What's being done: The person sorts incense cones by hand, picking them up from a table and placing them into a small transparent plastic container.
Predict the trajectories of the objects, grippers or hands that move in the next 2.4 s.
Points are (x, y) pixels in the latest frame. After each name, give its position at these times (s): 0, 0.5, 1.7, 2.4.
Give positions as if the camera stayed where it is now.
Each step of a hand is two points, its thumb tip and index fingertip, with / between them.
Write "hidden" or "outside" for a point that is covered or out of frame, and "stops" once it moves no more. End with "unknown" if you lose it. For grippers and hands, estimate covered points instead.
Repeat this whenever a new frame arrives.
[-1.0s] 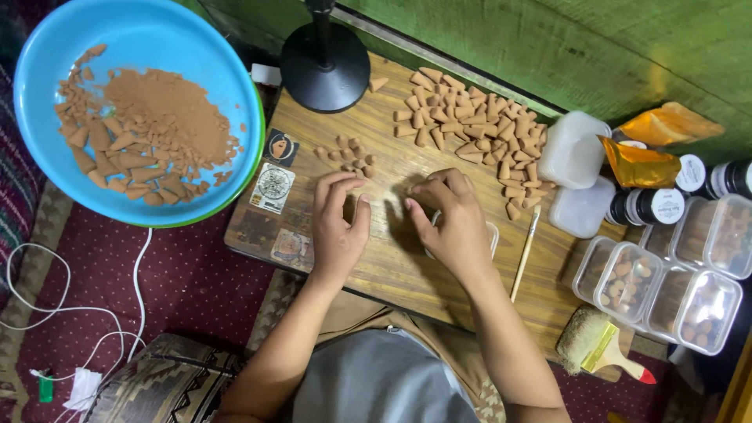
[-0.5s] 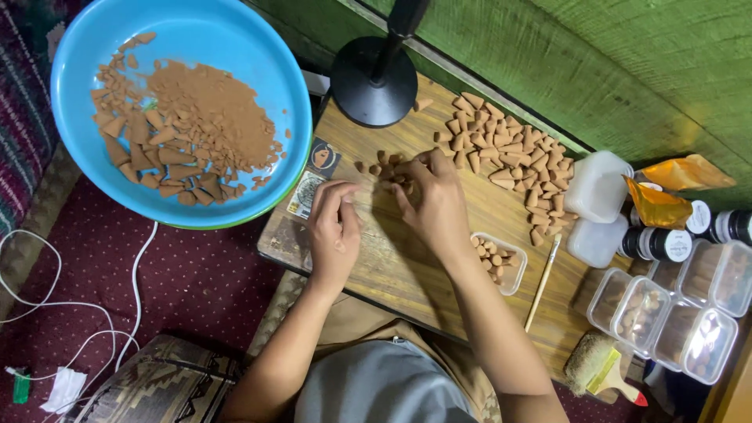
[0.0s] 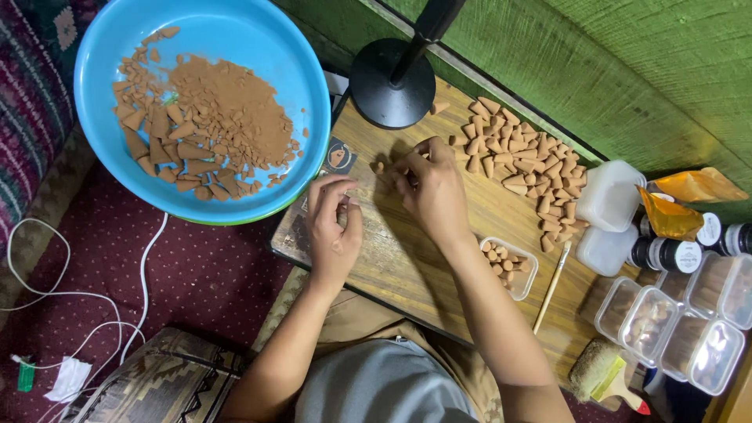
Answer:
small brown incense cone: (408, 176) (512, 219) (531, 284) hidden
left hand: (350, 199)/(358, 188) (420, 223)/(431, 215) (504, 249)/(513, 234) (496, 248)/(501, 230)
right hand: (397, 179)/(401, 172) (501, 220)/(505, 208) (531, 298)/(531, 282) (516, 291)/(516, 287)

